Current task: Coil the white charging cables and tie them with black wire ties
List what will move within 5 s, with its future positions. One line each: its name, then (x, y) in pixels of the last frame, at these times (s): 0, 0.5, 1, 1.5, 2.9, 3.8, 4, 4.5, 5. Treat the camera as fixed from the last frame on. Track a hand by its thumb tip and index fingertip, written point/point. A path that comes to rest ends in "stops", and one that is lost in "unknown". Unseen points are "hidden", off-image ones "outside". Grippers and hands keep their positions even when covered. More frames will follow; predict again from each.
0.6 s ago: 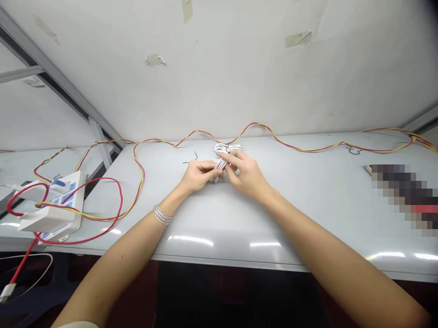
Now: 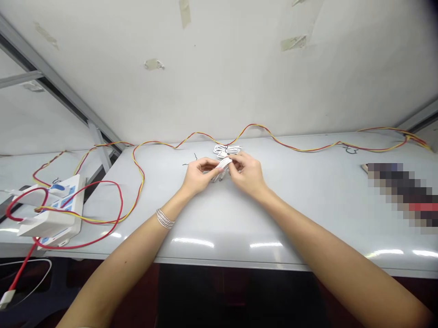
coiled white charging cable: (221, 168) (223, 171) (221, 171) (221, 169) (224, 170) (187, 146) (191, 147) (205, 155) (216, 164)
black wire tie: (192, 160) (192, 160) (192, 160) (192, 160) (192, 160) (192, 160) (197, 161) (212, 164) (210, 161)
left hand: (224, 169)/(222, 165) (228, 179)/(224, 177) (227, 177)/(224, 173) (225, 173)/(223, 166) (225, 177)/(221, 186) (189, 149)/(191, 156) (193, 151)/(194, 159) (206, 157)/(205, 168) (217, 166)/(216, 175)
right hand: (230, 163)/(223, 159) (231, 164)/(222, 158) (229, 163)/(223, 159) (226, 164)/(223, 158) (225, 166)/(228, 165) (210, 168)/(205, 163) (198, 162)/(195, 158) (218, 166)/(220, 167) (220, 162)/(221, 164)

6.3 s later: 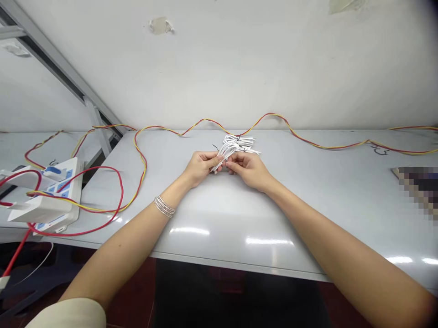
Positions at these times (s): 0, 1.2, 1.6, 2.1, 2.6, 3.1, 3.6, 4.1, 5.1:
coiled white charging cable: (224, 156) (233, 153) (232, 152) (225, 151) (226, 150) (228, 150) (226, 150) (225, 149) (234, 153)
black wire tie: (217, 149) hidden hidden (225, 157) (226, 157) (227, 156) hidden hidden hidden
left hand: (227, 157)/(224, 165) (229, 161)/(235, 159) (227, 159)/(235, 152) (225, 155)/(228, 155) (226, 155)/(228, 158) (225, 156)/(229, 157) (226, 156)/(228, 161) (225, 154)/(229, 154) (223, 159)/(236, 151)
right hand: (223, 163)/(226, 166) (228, 150)/(229, 166) (226, 150)/(229, 165) (223, 163)/(227, 162) (226, 163)/(227, 165) (225, 162)/(226, 163) (229, 163)/(228, 163) (232, 157)/(230, 159) (221, 160)/(227, 161)

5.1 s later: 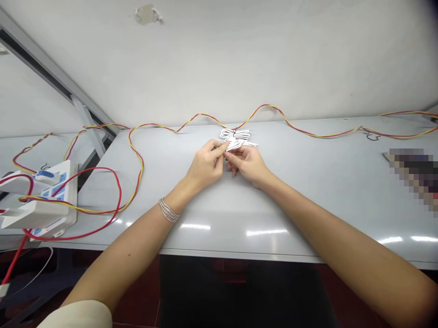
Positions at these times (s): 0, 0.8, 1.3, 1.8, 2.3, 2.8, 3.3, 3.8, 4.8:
coiled white charging cable: (231, 146) (227, 147) (227, 150) (227, 156) (222, 160) (224, 150) (206, 146) (215, 152) (215, 153)
black wire tie: hidden (226, 149) (227, 150) hidden hidden hidden (209, 149) (219, 154) (220, 156)
left hand: (221, 153)/(234, 144) (225, 155)/(230, 142) (219, 153)/(230, 141) (227, 159)/(229, 147) (227, 151)/(226, 143) (228, 154)/(222, 162) (210, 148)/(213, 153) (217, 154)/(220, 160) (217, 155)/(222, 163)
right hand: (219, 153)/(225, 155) (225, 154)/(228, 154) (225, 153)/(231, 153) (225, 154)/(228, 156) (226, 157)/(226, 159) (229, 152)/(228, 154) (229, 150)/(228, 153) (226, 155)/(225, 159) (224, 157)/(225, 163)

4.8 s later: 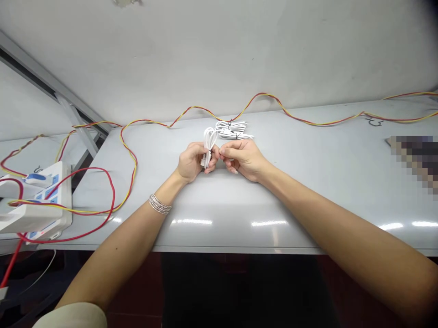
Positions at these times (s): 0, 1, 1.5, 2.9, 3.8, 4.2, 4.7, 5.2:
coiled white charging cable: (208, 147) (208, 147) (209, 148) (200, 134) (193, 134) stops
black wire tie: (213, 150) (212, 150) (213, 150) (201, 139) (193, 133) stops
left hand: (210, 149)/(216, 157) (210, 149)/(215, 159) (209, 149)/(216, 159) (207, 140)/(208, 133) (190, 145)/(190, 134) (195, 140)/(192, 127) stops
right hand: (217, 151)/(219, 157) (217, 153)/(218, 158) (217, 153)/(218, 158) (227, 137)/(233, 140) (238, 136)/(236, 131) stops

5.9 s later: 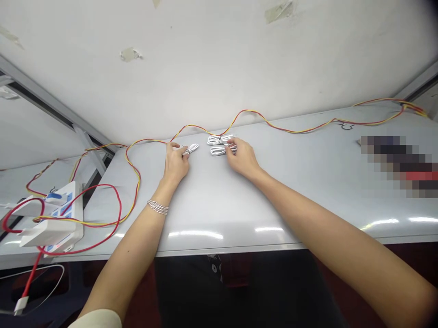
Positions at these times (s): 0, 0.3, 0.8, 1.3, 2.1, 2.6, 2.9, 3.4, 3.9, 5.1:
coiled white charging cable: (223, 150) (223, 150) (223, 150) (223, 150) (216, 156) (210, 159) stops
left hand: (187, 155)/(188, 148) (186, 156)/(189, 151) (186, 156)/(189, 153) (186, 155)/(189, 150) (201, 156)/(203, 148) (208, 163)/(210, 160) (210, 161)/(208, 159) (209, 159)/(208, 156) stops
right hand: (227, 148)/(226, 143) (227, 148)/(226, 143) (227, 147)/(226, 144) (226, 148)/(226, 144) (219, 153)/(218, 150) (208, 164)/(209, 149) (209, 160)/(212, 150) (210, 157)/(212, 157) (211, 158)/(214, 158) (210, 155)/(212, 151)

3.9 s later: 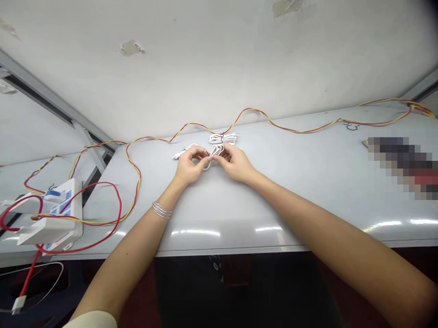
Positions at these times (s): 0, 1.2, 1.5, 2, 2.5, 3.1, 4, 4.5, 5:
right hand: (213, 157)/(217, 157) (213, 154)/(214, 149) (214, 156)/(210, 145) (213, 165)/(207, 149) (214, 162)/(208, 154) (212, 154)/(216, 164) (218, 149)/(216, 161) (217, 152)/(218, 155) (223, 147)/(224, 150)

